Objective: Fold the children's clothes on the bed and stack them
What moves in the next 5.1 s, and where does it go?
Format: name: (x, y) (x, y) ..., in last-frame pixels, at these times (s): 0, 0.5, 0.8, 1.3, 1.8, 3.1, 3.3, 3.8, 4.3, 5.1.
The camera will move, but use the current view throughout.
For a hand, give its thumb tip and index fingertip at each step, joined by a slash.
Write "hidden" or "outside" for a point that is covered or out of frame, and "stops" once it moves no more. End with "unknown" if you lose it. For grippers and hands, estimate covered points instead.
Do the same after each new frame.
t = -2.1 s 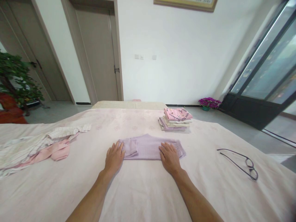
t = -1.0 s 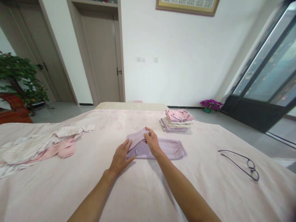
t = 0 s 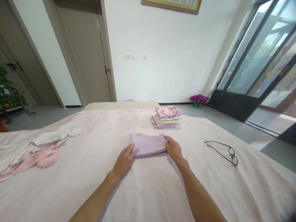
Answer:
lilac children's pants: (149, 146) (150, 146) (150, 146) (151, 146) (150, 146) (139, 150) (139, 149) (148, 149) (148, 146) (148, 144)
left hand: (129, 156)/(139, 150) (131, 158)/(140, 152) (135, 158)/(140, 152) (133, 154)/(136, 150) (131, 146)/(127, 142) (122, 151)/(121, 153) (122, 149)/(121, 153) (142, 142)/(140, 140) (143, 147)/(145, 141) (152, 158)/(152, 147)
right hand: (168, 142)/(165, 136) (170, 145)/(168, 139) (169, 145)/(168, 139) (168, 144)/(173, 139) (169, 144)/(172, 139) (147, 151)/(145, 140) (136, 163)/(135, 149) (151, 143)/(143, 140) (153, 147)/(153, 139) (154, 149)/(161, 139)

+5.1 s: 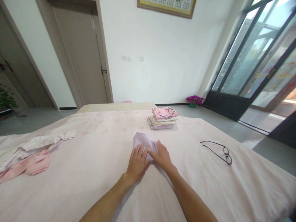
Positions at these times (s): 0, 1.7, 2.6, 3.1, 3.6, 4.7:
lilac children's pants: (145, 146) (149, 150) (139, 122) stops
left hand: (148, 160)/(149, 149) (132, 151)/(132, 145) (133, 151)/(133, 146) (134, 151)/(134, 146) (134, 152)/(136, 147) (133, 154)/(138, 152)
right hand: (150, 151)/(158, 141) (156, 148)/(157, 141) (142, 120)/(144, 116) (145, 122)/(145, 117) (141, 125)/(143, 120) (142, 125)/(143, 121)

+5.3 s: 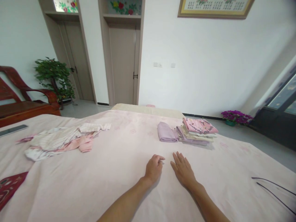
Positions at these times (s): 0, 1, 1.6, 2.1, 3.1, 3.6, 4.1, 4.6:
cream striped children's pants: (62, 138) (58, 138) (124, 155) (127, 156) (127, 156) (126, 156) (135, 159) (169, 170)
left hand: (159, 164)/(164, 160) (68, 136)/(68, 136) (109, 160)/(112, 154) (110, 159)/(114, 156) (110, 157)/(113, 151) (108, 155)/(109, 157) (139, 156)/(139, 158) (127, 147)/(129, 143)
right hand: (172, 164)/(174, 155) (174, 160)/(175, 154) (176, 160)/(176, 155) (176, 160)/(176, 155) (177, 161)/(175, 156) (177, 161)/(175, 155) (155, 171)/(155, 151) (202, 160)/(195, 155)

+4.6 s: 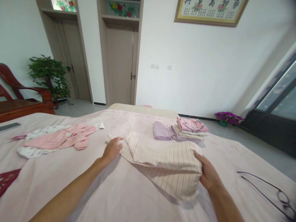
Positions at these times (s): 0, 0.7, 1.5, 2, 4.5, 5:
cream striped children's pants: (162, 165) (166, 169) (167, 179) (167, 179) (163, 171) (157, 174)
left hand: (122, 143)/(124, 140) (124, 146)/(121, 150) (126, 143)/(124, 146) (135, 148)/(135, 145) (103, 166)/(104, 164) unknown
right hand: (191, 154)/(185, 150) (196, 165)/(193, 158) (198, 169)/(190, 166) (198, 171)/(192, 164) (193, 175)/(192, 167) (198, 177)/(196, 173)

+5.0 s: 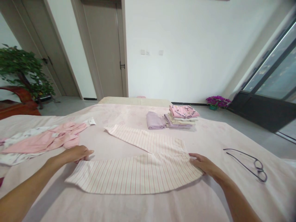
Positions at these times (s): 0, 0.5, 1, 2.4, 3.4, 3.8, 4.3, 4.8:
cream striped children's pants: (153, 160) (154, 160) (152, 154) (152, 155) (152, 155) (152, 155) stops
right hand: (190, 159)/(188, 155) (182, 140)/(182, 141) (181, 136)/(182, 136) (173, 141)/(175, 134) stops

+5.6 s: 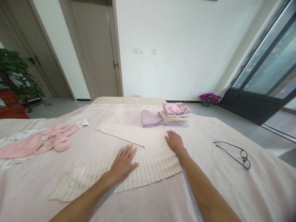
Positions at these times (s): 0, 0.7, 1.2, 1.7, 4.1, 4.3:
cream striped children's pants: (145, 154) (145, 154) (145, 154) (145, 154) (132, 170) (132, 170)
left hand: (137, 164)/(137, 149) (90, 162)/(93, 153) (94, 170)/(97, 156) unknown
right hand: (166, 137)/(168, 131) (163, 137)/(165, 131) (163, 158)/(162, 146) (177, 143)/(176, 139) (186, 152)/(182, 150) (178, 152)/(181, 153)

